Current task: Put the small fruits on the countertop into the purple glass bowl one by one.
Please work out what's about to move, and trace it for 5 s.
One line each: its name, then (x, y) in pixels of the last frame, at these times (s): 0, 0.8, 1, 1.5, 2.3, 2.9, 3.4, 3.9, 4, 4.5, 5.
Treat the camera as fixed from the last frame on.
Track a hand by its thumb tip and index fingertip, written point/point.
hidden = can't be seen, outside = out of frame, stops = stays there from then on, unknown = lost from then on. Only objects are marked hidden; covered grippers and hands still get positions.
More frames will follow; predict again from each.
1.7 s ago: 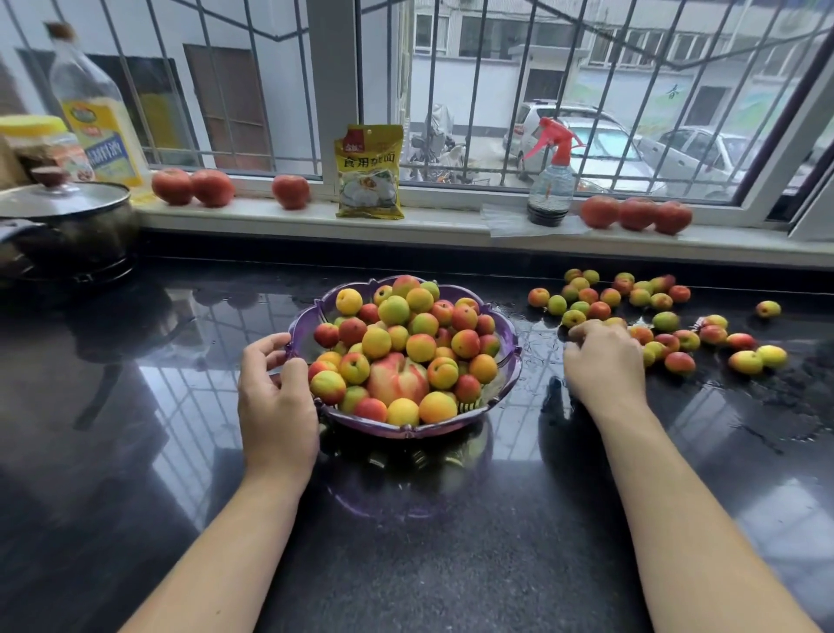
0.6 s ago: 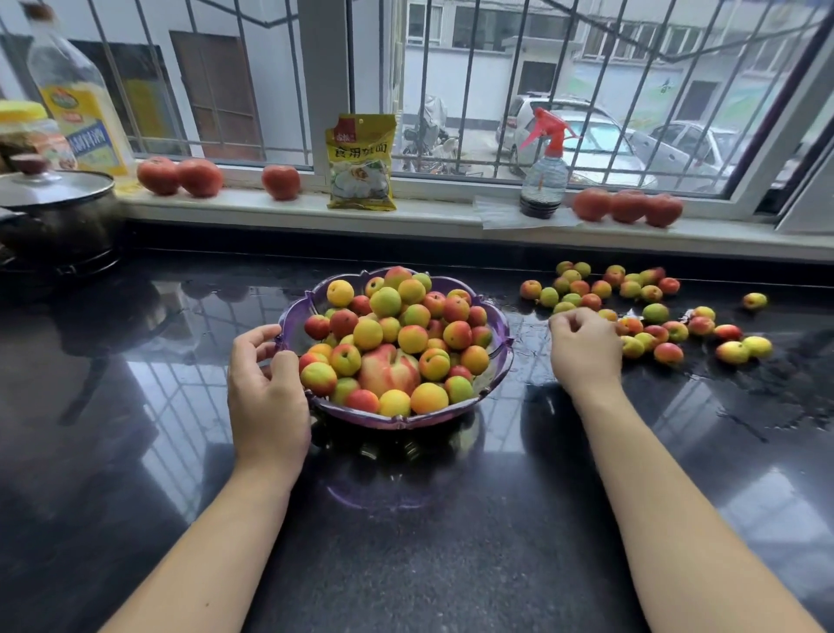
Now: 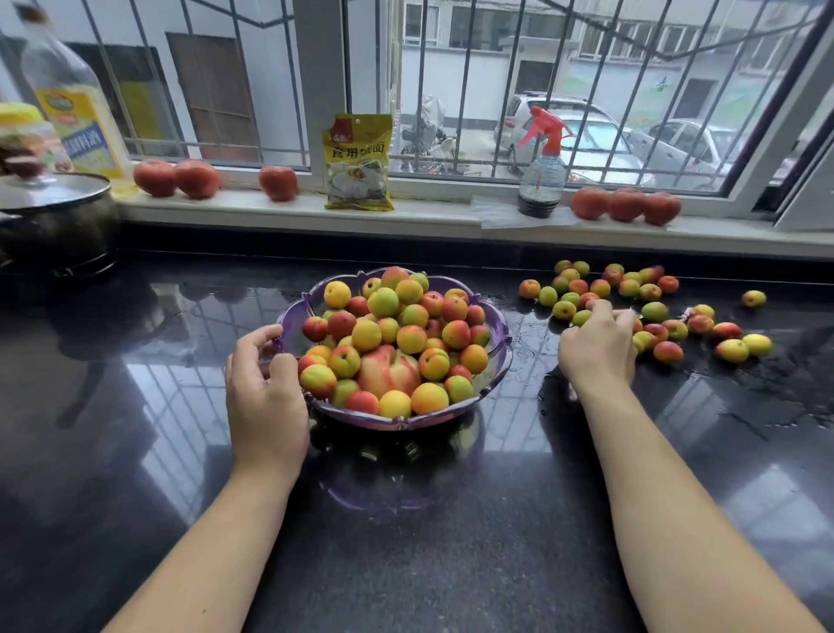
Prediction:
purple glass bowl: (394, 350) (394, 350) (394, 351) (417, 344) stops
red small fruit: hidden (474, 357) (498, 323) stops
yellow-green small fruit: hidden hidden hidden hidden (497, 311) (439, 368) stops
orange-red small fruit: (529, 288) (529, 288) (529, 288) (529, 288) hidden hidden hidden (471, 219) (401, 282) (423, 289) (423, 289)
left hand: (281, 356)/(283, 325) (279, 356)/(281, 326) (278, 354)/(279, 308) (316, 371)/(320, 341) (320, 350)/(295, 309) (323, 346)/(312, 316) (317, 345)/(324, 322) (306, 339)/(335, 322) (300, 338)/(330, 323) (314, 337)/(333, 319) (314, 340)/(323, 316)
right hand: (582, 331)/(592, 308) (468, 353)/(463, 339) (518, 298)/(515, 310) (600, 323)/(593, 313) (488, 306)/(489, 300) (517, 290)/(510, 297) (519, 289)/(521, 264) (467, 212)/(466, 202) (394, 287)/(382, 269) (438, 255)/(418, 247) (560, 306)/(562, 284)

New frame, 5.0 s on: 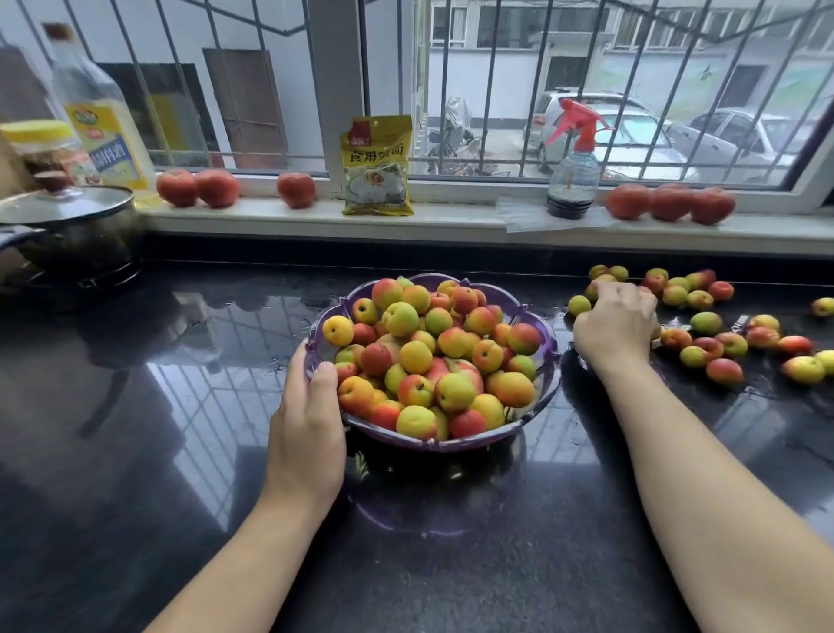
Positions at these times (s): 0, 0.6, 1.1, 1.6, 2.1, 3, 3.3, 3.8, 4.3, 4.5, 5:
green-yellow blushed small fruit: hidden (541, 258) (456, 355) stops
yellow-orange small fruit: hidden hidden hidden hidden (599, 288) (486, 377) stops
green small fruit: (579, 307) (579, 307) (579, 307) (579, 307) (579, 307) (579, 307) (545, 299) (503, 290) (475, 286) stops
right hand: (594, 316)/(597, 292) (535, 252)/(541, 249) (456, 346)/(442, 329) (623, 333)/(625, 323) (591, 295)/(605, 292) (595, 303)/(585, 290) (585, 331)/(586, 317) (496, 286)/(489, 281) (516, 239)/(505, 236) (596, 282)/(587, 265) (594, 319)/(590, 298)

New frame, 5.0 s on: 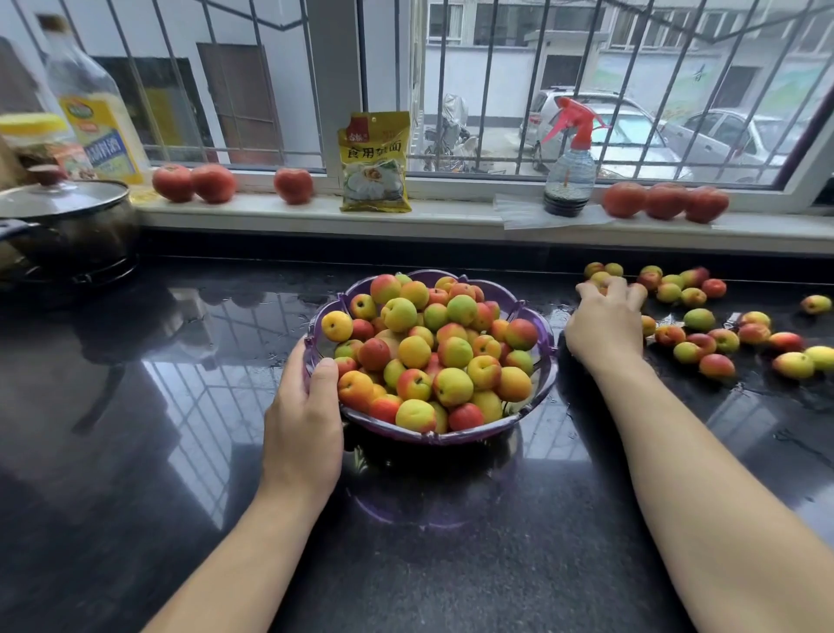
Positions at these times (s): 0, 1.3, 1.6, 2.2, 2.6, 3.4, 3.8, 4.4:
purple glass bowl: (431, 358) (453, 331) stops
red-orange small fruit: hidden hidden hidden hidden hidden (615, 300) (582, 297) (529, 293)
left hand: (323, 354)/(339, 333) (355, 312)/(349, 325) (364, 283)/(402, 281) (347, 292)/(359, 277) stops
right hand: (589, 316)/(586, 295) (538, 261)/(521, 261) (609, 280)/(587, 271) (589, 274)/(593, 286) (605, 291)/(612, 290) (602, 248)/(588, 248) (613, 311)/(622, 300) (522, 295)/(518, 284)

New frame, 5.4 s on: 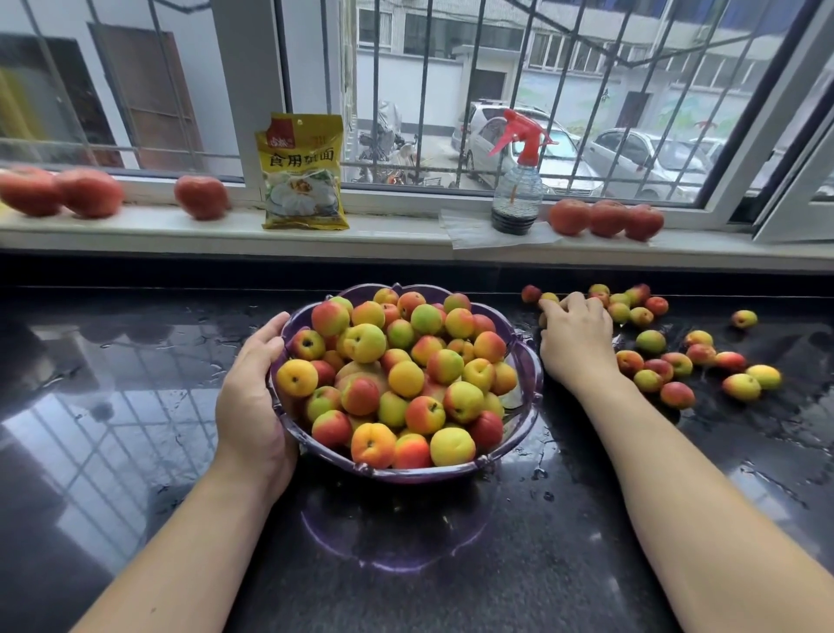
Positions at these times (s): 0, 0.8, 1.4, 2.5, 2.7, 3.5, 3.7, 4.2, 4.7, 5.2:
little green fruit: (545, 318) (457, 327) (464, 344) stops
yellow and red small fruit: (549, 299) (549, 299) (549, 299) (549, 299) (549, 299) (488, 278) (340, 350) (351, 371) stops
right hand: (553, 332)/(551, 308) (453, 329)/(437, 318) (548, 333)/(547, 307) (512, 338)/(521, 324) (571, 264)/(561, 264) (474, 269)/(485, 258) (322, 347)/(317, 324) (506, 273)/(496, 276) (521, 306)/(523, 296) (395, 330)/(387, 303)

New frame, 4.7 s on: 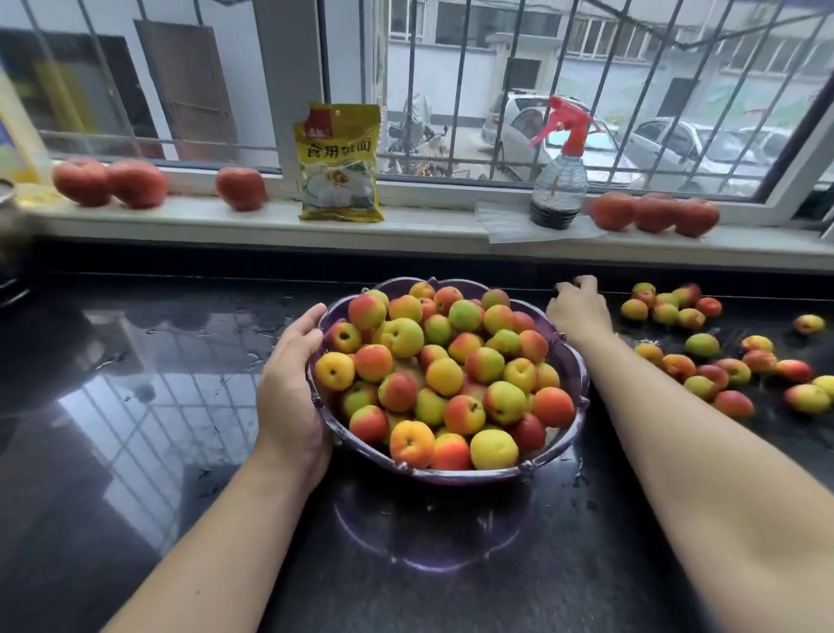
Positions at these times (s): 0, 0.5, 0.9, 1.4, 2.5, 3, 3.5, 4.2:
purple glass bowl: (447, 381) (447, 381) (447, 381) (447, 381) (447, 381) (469, 380) stops
yellow small fruit: (648, 352) (648, 352) (648, 352) hidden (439, 385) (488, 373) stops
left hand: (314, 333)/(328, 308) (316, 333)/(331, 310) (316, 332)/(328, 309) (318, 335)/(333, 312) (320, 341)/(329, 310) (348, 370)/(349, 311) (358, 365)/(343, 318) (359, 364)/(339, 318)
right hand: (559, 304)/(561, 293) (438, 326)/(430, 298) (415, 310)/(413, 290) (611, 346)/(620, 328) (420, 407)/(415, 365) (642, 379)/(627, 368) (680, 402)/(673, 367) (700, 414)/(691, 383)

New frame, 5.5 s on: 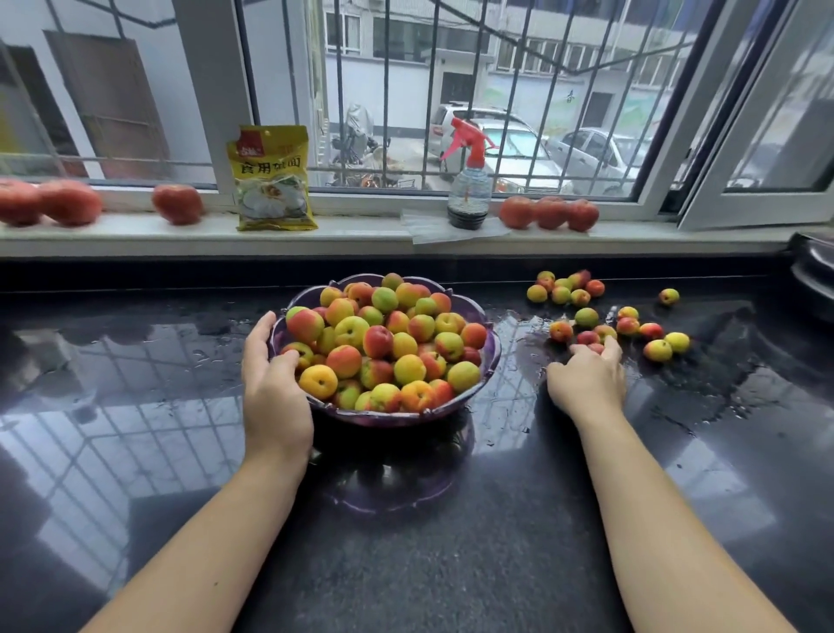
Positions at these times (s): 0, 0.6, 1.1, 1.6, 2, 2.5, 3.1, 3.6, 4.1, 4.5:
golden blushed small fruit: hidden (491, 314) (355, 383) stops
yellow and orange small fruit: (560, 332) (560, 332) (560, 332) (555, 330) (551, 330) (521, 291) (313, 352) stops
red and yellow small fruit: (588, 339) (588, 339) (588, 339) (588, 339) (588, 339) (588, 339) (588, 339) (572, 341) (558, 343) (535, 301)
left hand: (285, 349)/(273, 308) (284, 349)/(274, 310) (287, 348)/(277, 307) (287, 346)/(276, 308) (282, 347)/(274, 309) (282, 346)/(272, 309) (256, 331)/(272, 311) (270, 343)/(263, 308) stops
right hand: (561, 367)/(569, 357) (482, 315)/(486, 281) (355, 371)/(355, 349) (539, 335)/(542, 310) (549, 335)/(556, 322) (515, 288)/(521, 283) (319, 320)/(309, 302) (548, 323)/(534, 312) (563, 349)/(568, 330) (534, 300)/(546, 292)

